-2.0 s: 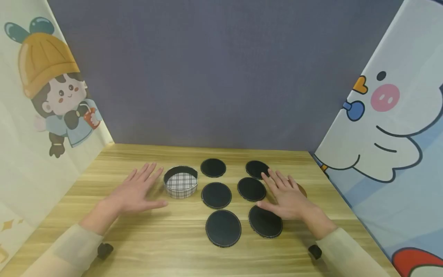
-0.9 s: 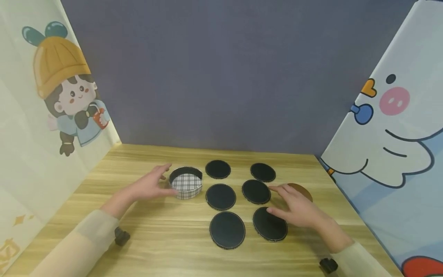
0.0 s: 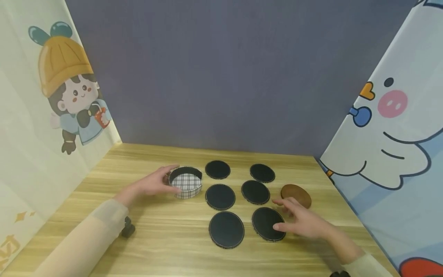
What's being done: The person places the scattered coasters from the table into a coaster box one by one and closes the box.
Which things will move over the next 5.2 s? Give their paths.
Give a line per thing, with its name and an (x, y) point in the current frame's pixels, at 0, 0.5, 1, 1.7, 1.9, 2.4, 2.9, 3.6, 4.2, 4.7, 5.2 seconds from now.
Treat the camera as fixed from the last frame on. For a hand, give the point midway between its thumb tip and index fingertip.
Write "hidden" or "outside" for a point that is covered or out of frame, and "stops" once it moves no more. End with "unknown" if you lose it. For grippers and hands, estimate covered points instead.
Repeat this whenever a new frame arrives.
round black coaster: (269, 224) (269, 224) (269, 224) (269, 224) (270, 225) (270, 226) (271, 221) (259, 206) (245, 195) (234, 188) (224, 179)
right hand: (276, 214) (276, 221) (274, 225) (270, 226) (270, 227) (271, 228) (272, 225) (259, 207) (245, 196) (235, 188) (226, 178)

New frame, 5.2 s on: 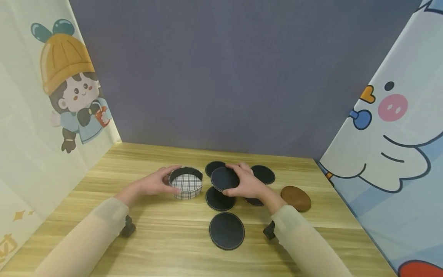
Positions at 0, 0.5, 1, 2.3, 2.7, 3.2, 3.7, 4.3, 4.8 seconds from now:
round black coaster: (225, 179) (212, 173) (198, 171) (185, 178) (184, 179) (184, 179) (185, 179) (185, 181) (186, 183)
right hand: (226, 179) (213, 173) (199, 171) (185, 179) (185, 180) (184, 180) (184, 180) (186, 180) (206, 180)

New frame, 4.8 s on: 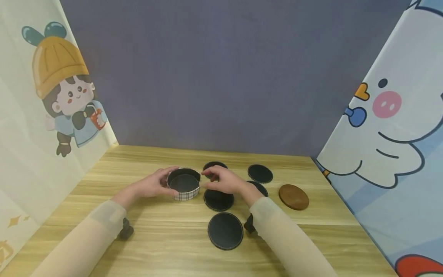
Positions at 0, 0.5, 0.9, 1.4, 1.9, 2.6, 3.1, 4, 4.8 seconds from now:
round black coaster: (226, 231) (226, 231) (226, 231) (226, 231) (226, 231) (227, 232) (234, 235) (233, 239) (234, 239)
right hand: (204, 181) (228, 198) (241, 216) (241, 229) (231, 238) (232, 240) (239, 243) (240, 246) (235, 248)

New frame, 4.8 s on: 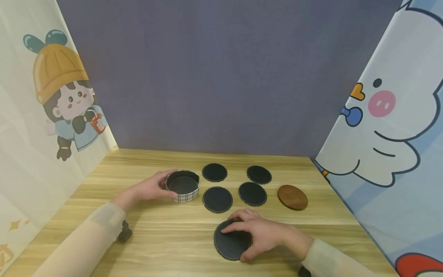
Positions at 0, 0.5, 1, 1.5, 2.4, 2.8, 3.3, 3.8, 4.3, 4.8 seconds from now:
round black coaster: (233, 240) (234, 241) (237, 229) (243, 209) (239, 191) (233, 189) (223, 185) (211, 181) (200, 179) (192, 180)
right hand: (233, 249) (234, 245) (237, 231) (242, 212) (239, 193) (233, 190) (223, 185) (211, 181) (200, 179) (193, 180)

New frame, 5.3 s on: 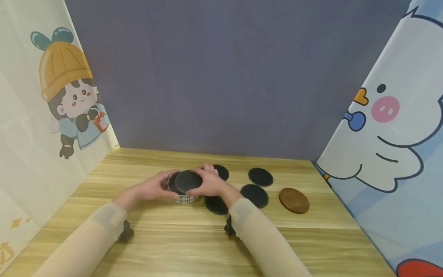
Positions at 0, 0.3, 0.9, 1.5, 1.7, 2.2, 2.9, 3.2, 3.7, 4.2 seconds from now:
right hand: (189, 182) (186, 183) (184, 183) (184, 184) (184, 184) (201, 185) (235, 197) (239, 197) (240, 197) (232, 202)

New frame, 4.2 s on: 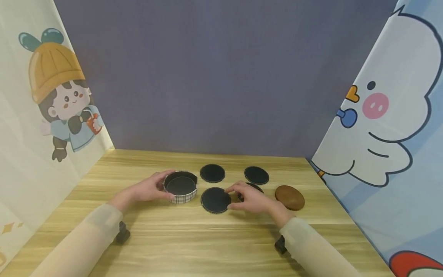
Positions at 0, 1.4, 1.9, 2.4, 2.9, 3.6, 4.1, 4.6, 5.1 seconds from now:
round black coaster: (216, 200) (216, 205) (217, 210) (216, 211) (215, 212) (214, 212) (216, 198) (212, 190) (203, 185)
right hand: (228, 200) (214, 208) (216, 213) (215, 213) (214, 214) (213, 213) (215, 200) (211, 191) (203, 186)

